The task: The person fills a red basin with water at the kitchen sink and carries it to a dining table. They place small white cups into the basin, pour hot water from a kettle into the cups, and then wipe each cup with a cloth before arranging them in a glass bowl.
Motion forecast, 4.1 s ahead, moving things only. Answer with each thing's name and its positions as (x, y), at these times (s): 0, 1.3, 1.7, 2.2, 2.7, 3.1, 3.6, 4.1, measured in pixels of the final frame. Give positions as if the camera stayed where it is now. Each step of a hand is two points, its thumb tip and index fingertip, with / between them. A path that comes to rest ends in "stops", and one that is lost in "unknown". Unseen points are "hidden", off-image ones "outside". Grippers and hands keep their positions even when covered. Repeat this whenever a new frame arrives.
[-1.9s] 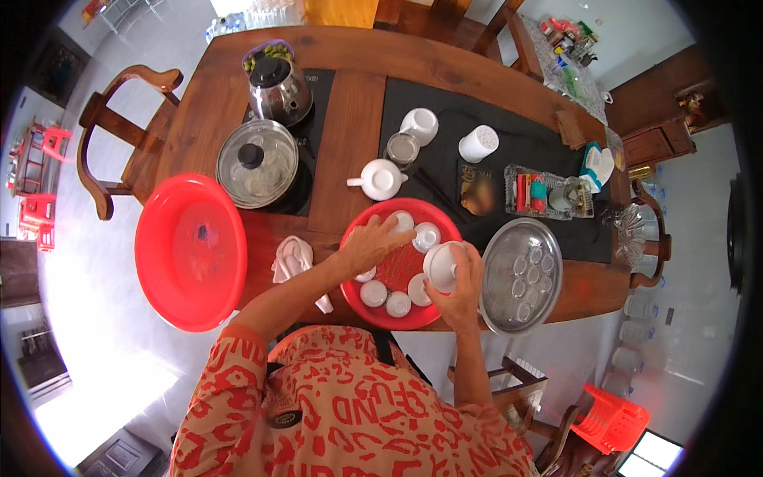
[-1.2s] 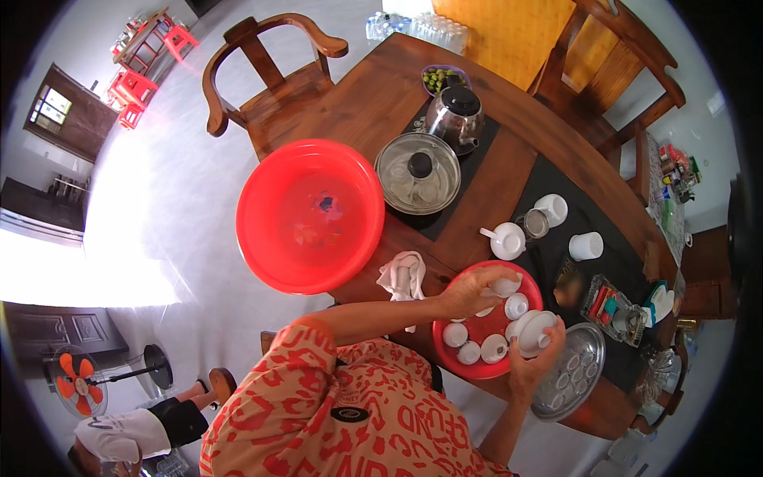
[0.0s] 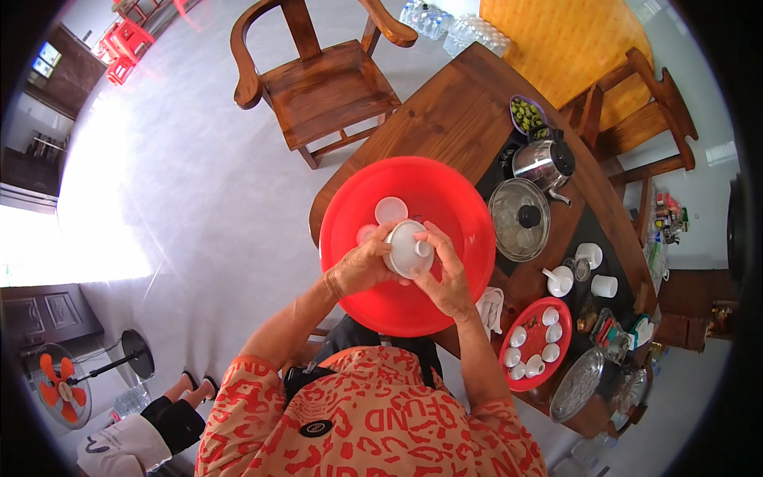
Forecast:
white porcelain gaiwan bowl: (407, 250) (425, 209) (428, 222) stops
white porcelain gaiwan lid: (414, 248) (432, 254) stops
small white teacup: (550, 316) (550, 316) (550, 316) (546, 315) (543, 315) (383, 263) (370, 236) (367, 228)
small white teacup: (553, 333) (553, 333) (545, 326) (544, 323) (556, 318) (428, 272) (384, 237) hidden
left hand: (392, 245)/(413, 225) (417, 225)/(433, 192) (513, 275)/(531, 265) (528, 322)/(536, 313) (539, 325)/(553, 306) (393, 273)/(388, 249) (368, 249)/(369, 224) (371, 229)/(378, 203)
right hand: (409, 269)/(422, 238) (531, 323)/(546, 315) (536, 338)/(553, 325) (538, 334)/(552, 320) (556, 334)/(565, 311) (432, 288)/(436, 261) (380, 249)/(395, 235) (402, 251)/(417, 233)

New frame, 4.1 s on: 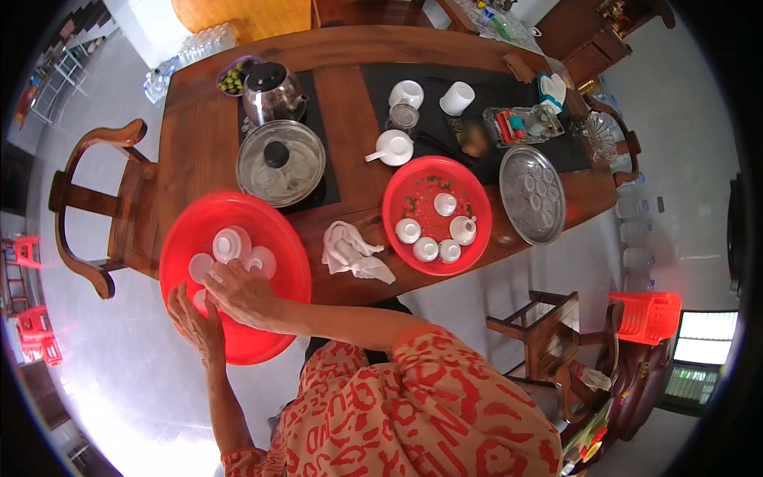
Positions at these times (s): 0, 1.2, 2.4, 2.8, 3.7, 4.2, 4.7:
small white teapot: (463, 229) (441, 215) (419, 219) (280, 280) (236, 308) (254, 308) (254, 308)
small white teacup: (445, 204) (426, 199) (410, 181) (251, 252) (218, 281) (226, 283) (226, 283)
small white teacup: (426, 249) (424, 246) (388, 226) (258, 302) (218, 318) (233, 306) (233, 306)
small white teacup: (408, 230) (408, 230) (408, 230) (408, 230) (408, 230) (412, 217) (420, 213)
small white teacup: (449, 250) (449, 250) (449, 250) (449, 250) (449, 250) (446, 252) (438, 225)
left hand: (206, 298)/(187, 281) (420, 264)/(426, 235) (384, 232)/(385, 208) (257, 311)/(254, 283) (232, 315)/(205, 293) (402, 243)/(410, 219) (422, 227)/(422, 207)
right hand: (225, 293)/(215, 274) (432, 218)/(432, 187) (422, 195)/(404, 185) (264, 265)/(250, 248) (237, 304)/(222, 268) (442, 260)/(449, 231) (436, 238)/(432, 211)

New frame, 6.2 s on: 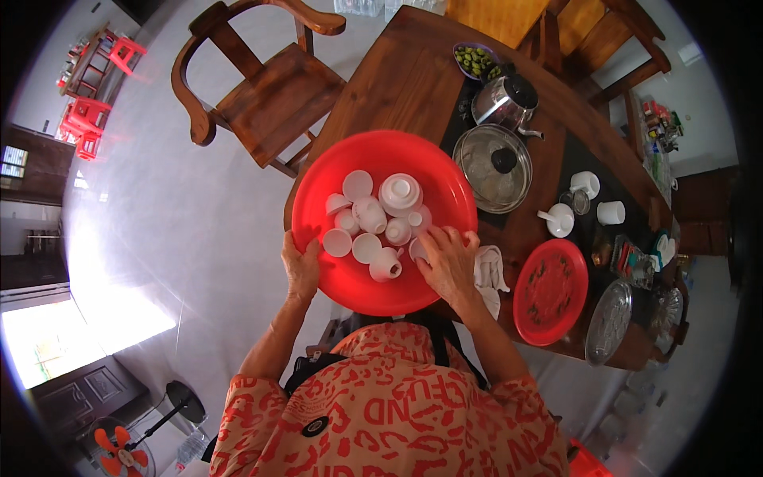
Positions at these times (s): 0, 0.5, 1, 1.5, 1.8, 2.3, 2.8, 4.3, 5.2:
steel kettle with black handle: (504, 104) (504, 104) (505, 110) (508, 108) (515, 81) (333, 132) (256, 187) (266, 170) (294, 172)
left hand: (315, 240)/(309, 229) (320, 191)/(293, 174) (455, 117)/(449, 110) (447, 104)/(442, 99) (458, 70)/(452, 66) (264, 105)/(292, 99) (181, 163)/(205, 147) (191, 147)/(207, 117) (241, 131)/(251, 106)
right hand: (424, 257)/(426, 231) (545, 173)/(552, 163) (524, 134)/(522, 133) (535, 126)/(525, 129) (553, 108)/(539, 105) (439, 170)/(444, 135) (486, 221)/(484, 208) (483, 271)/(481, 260) (483, 276)/(481, 267)

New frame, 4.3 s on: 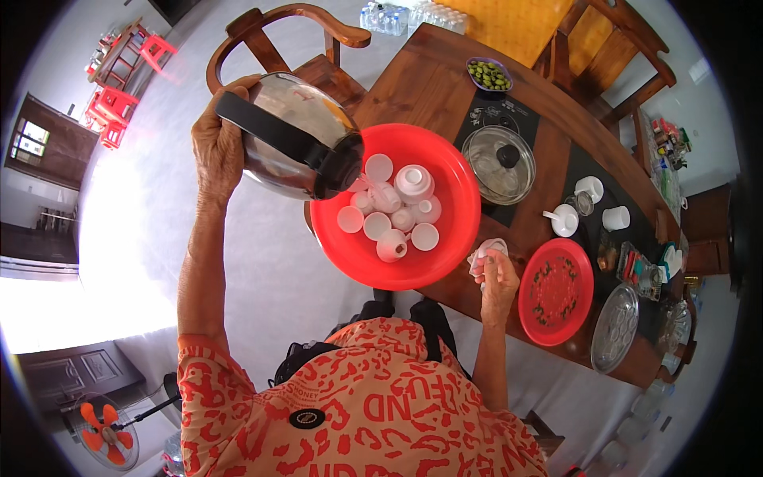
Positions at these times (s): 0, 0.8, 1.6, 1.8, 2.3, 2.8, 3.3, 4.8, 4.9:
steel kettle with black handle: (298, 136) (322, 139) (341, 151) (338, 156) (418, 90) (523, 94) (511, 116) stops
white cloth: (488, 259) (489, 257) (489, 255) (495, 268) (495, 268) (495, 268) (495, 268) (476, 279) (480, 261)
left hand: (243, 102)/(255, 87) (285, 94)/(293, 81) (314, 116)/(315, 101) (281, 119)/(293, 112) (360, 79)/(373, 78) (479, 84)/(479, 84) (471, 112)/(474, 107) (377, 235)/(382, 230) (381, 238)/(388, 234)
right hand: (489, 259)/(487, 251) (489, 265)/(487, 258) (480, 260)/(482, 250) (456, 239)/(463, 222) (465, 116)/(488, 76) (558, 103)/(550, 100) (542, 124)/(535, 121) (470, 265)/(475, 250) (478, 251)/(487, 237)

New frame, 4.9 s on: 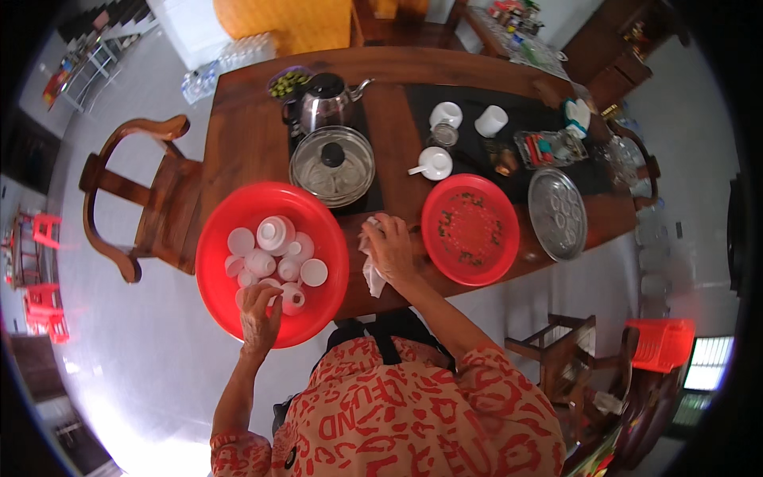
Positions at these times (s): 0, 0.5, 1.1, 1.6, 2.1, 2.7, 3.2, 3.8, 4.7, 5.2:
white cloth: (374, 256) (390, 262) (390, 262) (390, 262) (390, 262) (390, 262) (390, 262) (382, 249) (381, 222) (376, 223)
glass pot lid with black knob: (333, 163) (333, 163) (330, 160) (386, 130) (376, 135) stops
left hand: (278, 300)/(278, 293) (299, 304)/(298, 299) (329, 332)/(323, 314) (323, 339)/(320, 319) (315, 340)/(316, 322) (320, 332)/(318, 311) (374, 317)/(387, 290) (373, 262)/(376, 245) (399, 253)/(397, 234) (391, 247)/(391, 239)
right hand: (369, 248)/(367, 231) (364, 227)/(365, 205) (327, 162)/(337, 144) (384, 129)/(388, 121) (366, 140)/(376, 119) (427, 265)/(435, 257) (422, 257)/(431, 248) (539, 246)/(525, 246) (549, 254)/(548, 253) (554, 248)/(552, 246)

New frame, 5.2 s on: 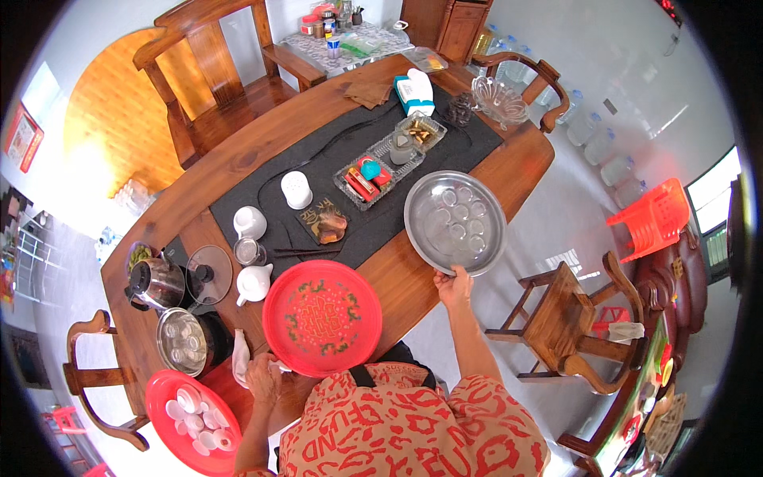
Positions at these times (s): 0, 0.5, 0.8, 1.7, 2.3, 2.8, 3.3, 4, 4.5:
large red plastic basin: (194, 422) (194, 422) (194, 422) (194, 422) (194, 422) (194, 422) (194, 422) (207, 422) (227, 430)
white cloth: (244, 360) (236, 369) (249, 375) (249, 375) (249, 375) (255, 370) stops
round red patterned tray: (322, 318) (322, 318) (319, 321) (415, 229) (428, 219) (423, 212) stops
round steel tray with glass cups: (454, 223) (476, 192) (489, 173) (480, 163) stops
scalloped clear glass bowl: (498, 101) (498, 101) (498, 101) (493, 103) (475, 81) (329, 275) (289, 318) (186, 315) (129, 359)
left hand: (272, 368)/(271, 359) (266, 352)/(250, 351) (267, 346)/(258, 352) (372, 280)/(365, 274) (405, 253)/(392, 263) (282, 361)/(256, 363) (270, 397)/(264, 406) (253, 456)/(238, 452) (273, 462)/(254, 457)
right hand: (452, 266)/(450, 263) (479, 231)/(475, 229) (492, 208)/(487, 206) (506, 121)/(495, 132) (502, 109)/(490, 101) (388, 248)/(362, 249) (348, 286)/(326, 284) (242, 297)/(229, 287) (153, 340)/(150, 331)

